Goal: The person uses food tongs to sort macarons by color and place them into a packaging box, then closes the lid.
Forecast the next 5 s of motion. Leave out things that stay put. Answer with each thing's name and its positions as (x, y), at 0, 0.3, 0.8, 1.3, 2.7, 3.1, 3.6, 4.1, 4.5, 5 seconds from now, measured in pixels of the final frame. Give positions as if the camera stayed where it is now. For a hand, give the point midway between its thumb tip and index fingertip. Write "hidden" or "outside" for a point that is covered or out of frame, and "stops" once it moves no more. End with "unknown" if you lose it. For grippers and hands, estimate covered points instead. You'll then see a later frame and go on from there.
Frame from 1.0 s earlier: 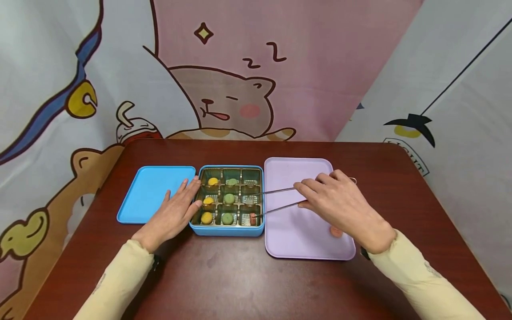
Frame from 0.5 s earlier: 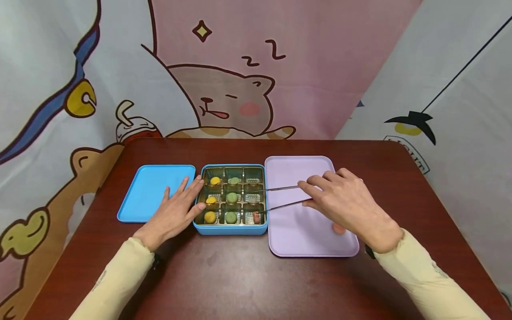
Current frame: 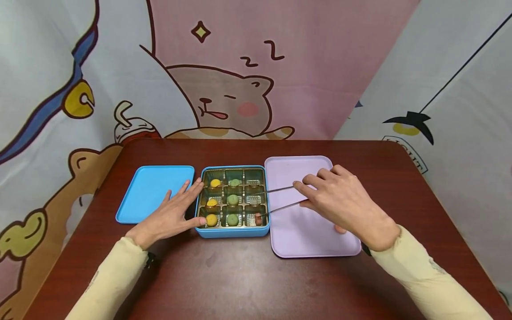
metal food tongs: (294, 196) (291, 198) (289, 196) (292, 195) (296, 197) (297, 196) (305, 196) (299, 196) stops
right hand: (305, 195) (302, 197) (303, 195) (301, 194) (312, 195) (312, 194) (322, 195) (315, 195) stops

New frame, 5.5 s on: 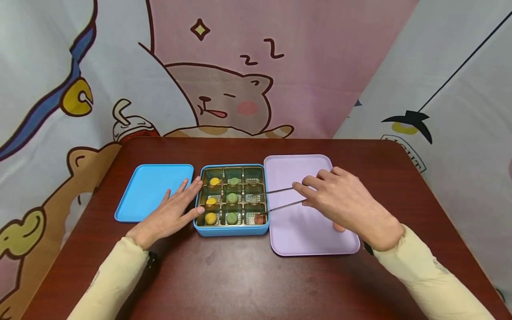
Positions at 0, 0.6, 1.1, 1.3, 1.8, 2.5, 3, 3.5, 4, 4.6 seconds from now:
metal food tongs: (294, 196) (296, 202) (296, 210) (296, 213) (295, 211) (306, 215) (309, 218) (307, 219) (298, 219) (299, 215)
right hand: (307, 195) (319, 206) (325, 213) (322, 214) (320, 213) (327, 224) (331, 230) (330, 230) (324, 227) (321, 223)

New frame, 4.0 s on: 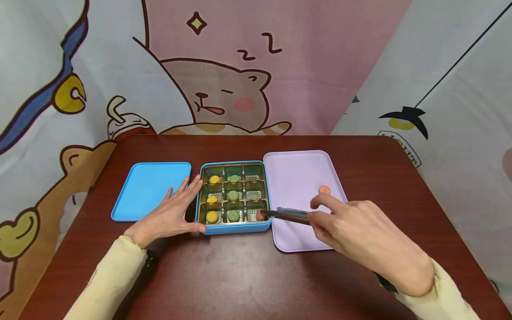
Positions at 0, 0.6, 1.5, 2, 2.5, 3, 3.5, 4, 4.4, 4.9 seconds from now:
metal food tongs: (299, 216) (300, 212) (299, 210) (296, 214) (304, 210) (311, 213) (322, 210) (341, 195) (353, 194) (365, 197)
right hand: (325, 224) (322, 219) (320, 217) (320, 218) (327, 213) (332, 218) (352, 218) (372, 206) (376, 207) (392, 208)

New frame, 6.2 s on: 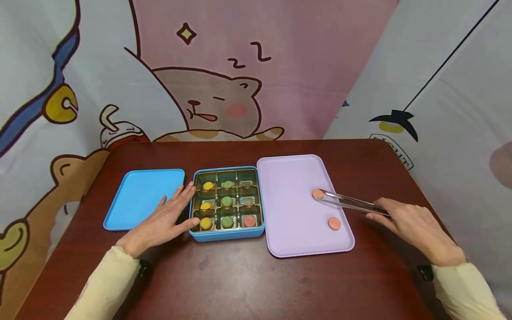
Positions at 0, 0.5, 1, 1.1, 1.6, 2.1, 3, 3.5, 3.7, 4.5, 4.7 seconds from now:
metal food tongs: (353, 204) (343, 198) (316, 195) (311, 195) (293, 194) (286, 193) (281, 190) (281, 190) (281, 190) (283, 189) (288, 188)
pink macaron: (318, 194) (306, 187) (278, 188) (273, 189) (255, 191) (248, 194) (246, 196) (247, 196) (247, 196) (249, 201) (249, 201)
right hand: (379, 215) (370, 210) (344, 206) (339, 206) (318, 200) (308, 197) (304, 194) (303, 195) (303, 195) (307, 194) (314, 193)

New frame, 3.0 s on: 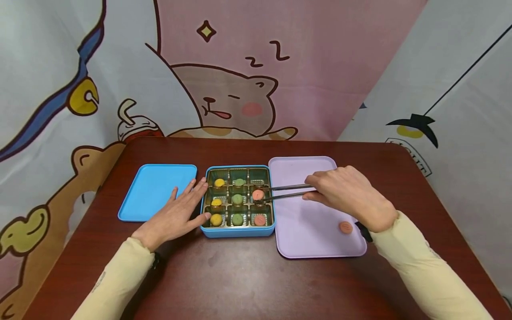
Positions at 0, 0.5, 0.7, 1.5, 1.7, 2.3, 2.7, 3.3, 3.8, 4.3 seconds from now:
metal food tongs: (294, 190) (293, 190) (294, 190) (295, 189) (301, 189) (332, 195) (354, 195) (381, 223) (393, 232) (392, 234)
right hand: (317, 196) (316, 196) (316, 196) (320, 196) (327, 196) (362, 206) (386, 213) (407, 235) (417, 241) (414, 242)

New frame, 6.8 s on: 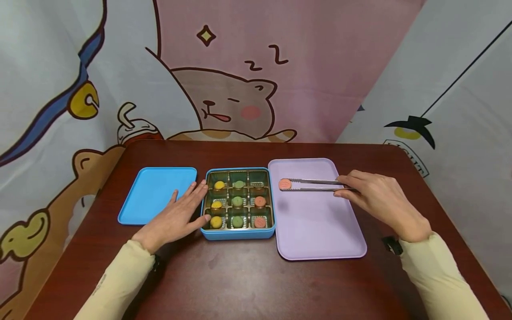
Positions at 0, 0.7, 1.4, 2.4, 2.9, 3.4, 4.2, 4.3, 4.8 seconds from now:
metal food tongs: (320, 186) (298, 178) (289, 175) (288, 175) (312, 176) (353, 191) (386, 202) (387, 203) (386, 213)
pink macaron: (285, 184) (264, 179) (258, 179) (258, 185) stops
right hand: (342, 191) (317, 181) (306, 178) (307, 176) (334, 182) (378, 204) (409, 219) (410, 220) (409, 227)

